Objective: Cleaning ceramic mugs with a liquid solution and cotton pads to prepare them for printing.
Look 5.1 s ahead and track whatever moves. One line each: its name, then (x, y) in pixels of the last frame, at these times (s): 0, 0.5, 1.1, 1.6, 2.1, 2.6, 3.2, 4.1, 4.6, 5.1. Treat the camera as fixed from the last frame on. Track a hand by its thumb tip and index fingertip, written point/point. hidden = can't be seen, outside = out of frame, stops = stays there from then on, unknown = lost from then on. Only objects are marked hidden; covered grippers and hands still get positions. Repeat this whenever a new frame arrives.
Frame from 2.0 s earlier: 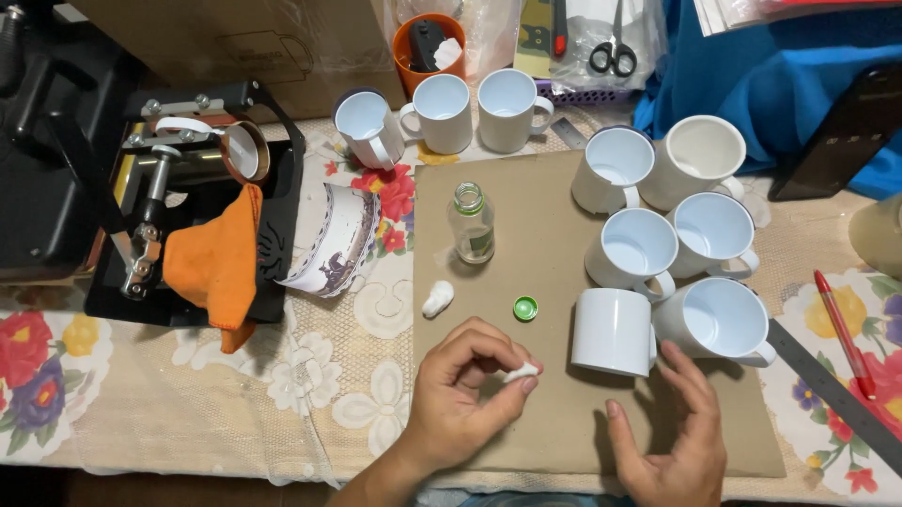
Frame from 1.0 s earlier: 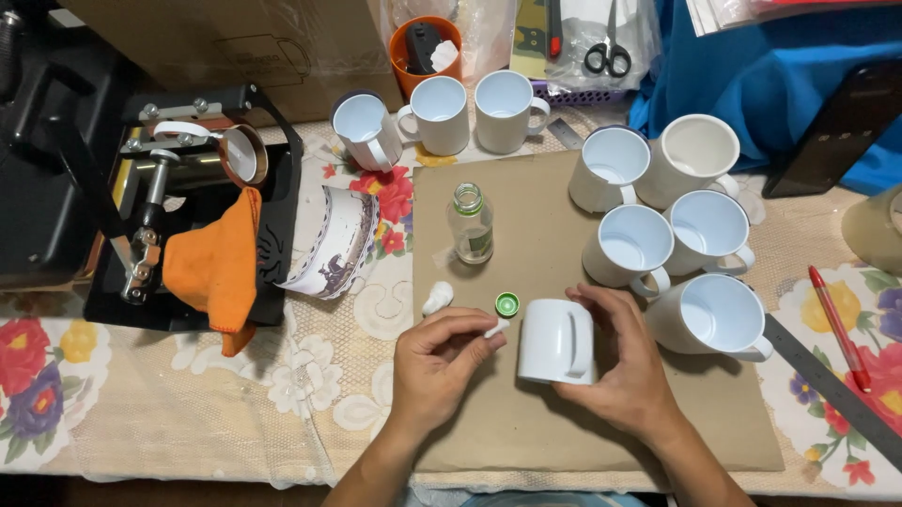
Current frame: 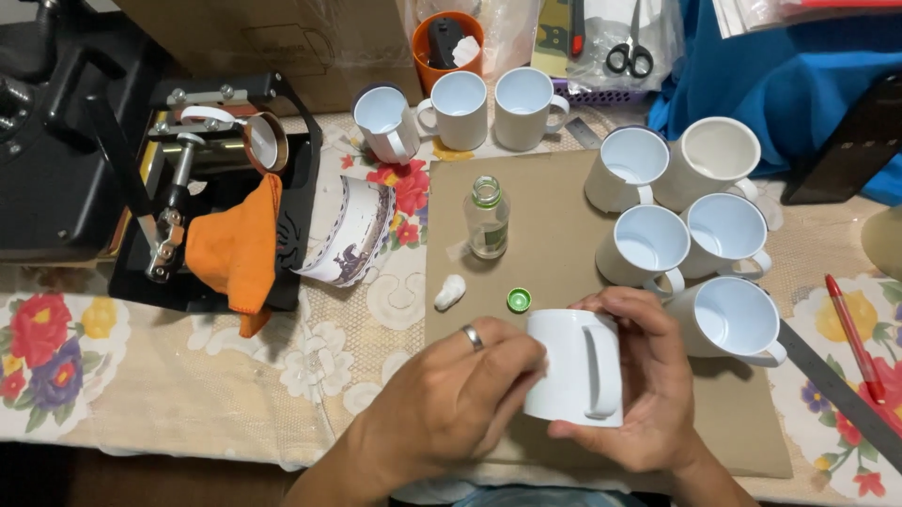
white ceramic mug: (572, 366) (570, 350) (575, 348) (573, 346) (573, 353) (572, 353) (571, 353) (562, 363) (569, 368) (575, 369)
left hand: (536, 370)/(535, 351) (550, 388)/(554, 377) (547, 349)/(548, 337) (541, 353)/(543, 331) (540, 346)/(540, 329) (534, 355)/(533, 342) (559, 392)/(545, 376) (545, 389)/(513, 383) (565, 416)/(560, 415) (569, 415)/(563, 420)
right hand: (559, 436)/(607, 303) (547, 414)/(597, 292) (553, 418)/(600, 291) (541, 413)/(601, 293) (541, 422)/(596, 300) (543, 424)/(602, 299) (544, 423)/(598, 296) (558, 438)/(603, 302) stops

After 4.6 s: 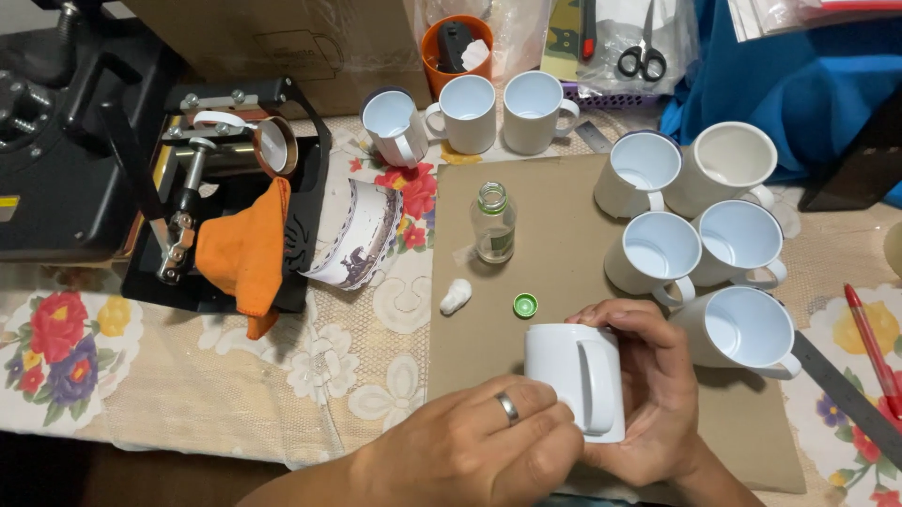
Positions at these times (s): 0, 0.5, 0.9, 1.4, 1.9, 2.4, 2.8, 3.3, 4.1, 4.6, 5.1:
white ceramic mug: (574, 380) (580, 383) (574, 392) (575, 398) (571, 389) (578, 390) (576, 393) (572, 398) (573, 401) (572, 405) (588, 409)
left hand: (568, 430)/(563, 429) (573, 429)/(567, 433) (556, 413)/(556, 424) (547, 431)/(558, 400) (543, 418)/(545, 406) (558, 417)/(557, 384) (554, 417)/(561, 417) (573, 450)/(555, 437) (539, 444)/(546, 435) (547, 459)/(535, 465) (543, 455)/(534, 465)
right hand: (565, 449)/(611, 327) (566, 448)/(615, 329) (558, 460)/(608, 335) (557, 473)/(614, 334) (567, 472)/(618, 321) (554, 468)/(619, 328) (563, 471)/(611, 326) (569, 486)/(598, 325) (568, 487)/(602, 322) (570, 494)/(600, 326) (601, 498)/(628, 322)

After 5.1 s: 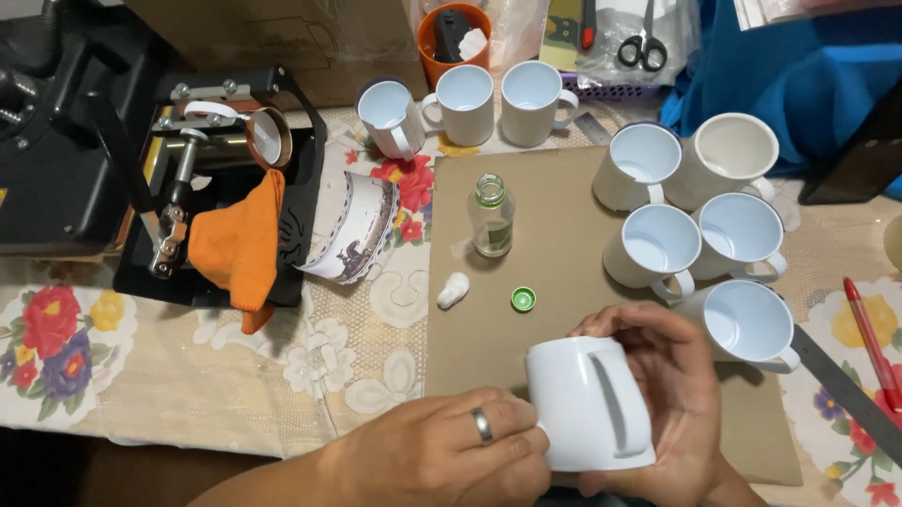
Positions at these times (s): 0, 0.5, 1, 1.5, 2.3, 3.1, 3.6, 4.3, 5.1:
white ceramic mug: (586, 403) (579, 405) (577, 394) (583, 382) (573, 387) (576, 381) (582, 384) stops
left hand: (540, 450)/(532, 460) (559, 444)/(553, 448) (552, 416)/(555, 427) (544, 406)/(559, 412) (548, 418)/(537, 407) (559, 399)/(551, 403) (509, 395)/(548, 420) (529, 432)/(573, 434) (556, 435)/(571, 433)
right hand: (599, 492)/(627, 315) (563, 483)/(611, 328) (559, 468)/(609, 323) (563, 451)/(615, 312) (565, 472)/(588, 339) (550, 456)/(578, 346) (563, 473)/(608, 345) (570, 455)/(622, 365) (572, 445)/(621, 362)

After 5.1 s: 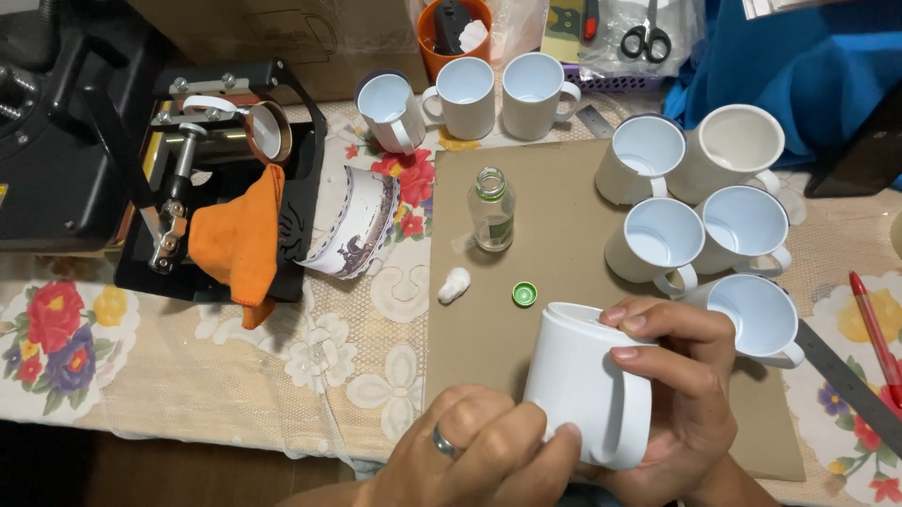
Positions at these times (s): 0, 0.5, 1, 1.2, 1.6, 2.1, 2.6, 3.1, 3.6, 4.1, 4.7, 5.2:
white ceramic mug: (584, 383) (584, 389) (574, 394) (568, 396) (559, 409) (552, 409) (551, 401) (561, 399) (573, 367) (575, 368) (570, 367) (558, 364)
small white cotton pad: hidden hidden (563, 424) (569, 427) hidden hidden hidden hidden (477, 335) (504, 358) (529, 361) hidden
left hand: (552, 430)/(568, 428) (568, 426)/(573, 419) (562, 447)/(555, 423) (576, 475)/(570, 433) (538, 429)/(540, 417) (535, 476)/(552, 465) (541, 472)/(564, 450) (528, 433)/(507, 427) (456, 343)/(418, 367) (483, 368)/(466, 369) (531, 388)/(530, 365) (547, 394)/(546, 378)
right hand: (569, 441)/(619, 357) (570, 442)/(618, 366) (560, 486)/(591, 348) (566, 457)/(581, 353) (553, 485)/(562, 364) (550, 484)/(555, 369) (540, 466)/(547, 365) (559, 492)/(566, 353) (571, 459)/(614, 327) (573, 459)/(606, 325) (558, 453)/(598, 325) (537, 444)/(579, 329)

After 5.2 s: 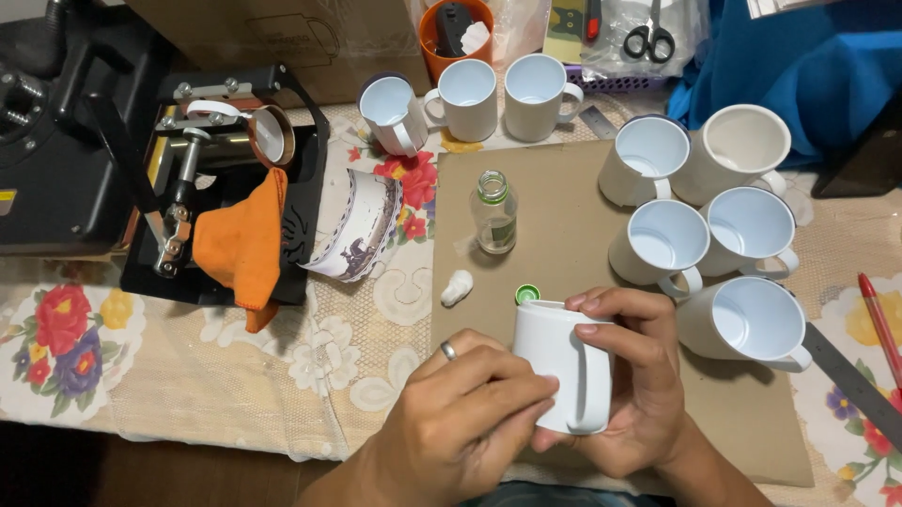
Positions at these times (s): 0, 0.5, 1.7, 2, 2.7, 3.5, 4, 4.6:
white ceramic mug: (562, 368) (563, 374) (567, 383) (569, 387) (567, 398) (562, 388) (573, 398) (570, 396)
small white cotton pad: hidden hidden hidden hidden hidden hidden (514, 371) (528, 386)
left hand: (552, 398)/(551, 382) (559, 425)/(549, 426) (577, 437)/(537, 430) (576, 443)/(543, 431) (538, 399)/(527, 406) (567, 452)/(551, 447) (510, 384)/(505, 363) (495, 389)/(517, 368)
right hand: (542, 447)/(584, 332) (550, 437)/(581, 343) (553, 470)/(574, 344) (554, 476)/(573, 348) (557, 489)/(568, 354) (553, 464)/(562, 352) (580, 504)/(591, 351) (563, 500)/(596, 359)

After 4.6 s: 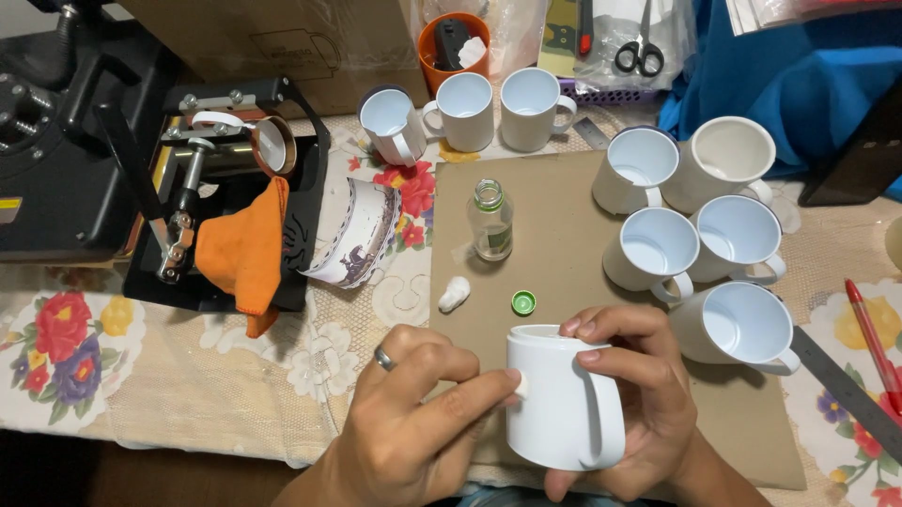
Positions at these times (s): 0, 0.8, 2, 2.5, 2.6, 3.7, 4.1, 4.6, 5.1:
white ceramic mug: (562, 397) (572, 337) (588, 340) (586, 346) (585, 346) (587, 362) (551, 382) (542, 364) (535, 341)
small white cotton pad: (520, 384) (457, 317) (451, 300) hidden hidden (451, 175) stops
white cotton wad: (454, 294) (454, 294) (461, 288) (460, 279) (443, 243) (460, 184) stops
left hand: (488, 389)/(510, 368) (448, 323)/(454, 311) (439, 297)/(449, 286) (449, 295)/(455, 271) (436, 256)/(437, 231) (443, 228)/(433, 190) (546, 432)/(518, 291) (461, 376)/(486, 231) (542, 403)/(539, 397)
right hand: (556, 498)/(586, 361) (552, 383)/(601, 285) (562, 382)/(615, 292) (561, 387)/(615, 296) (560, 388)/(612, 297) (587, 431)/(628, 322) (546, 481)/(587, 338) (557, 426)/(572, 391) (533, 351)/(555, 360)

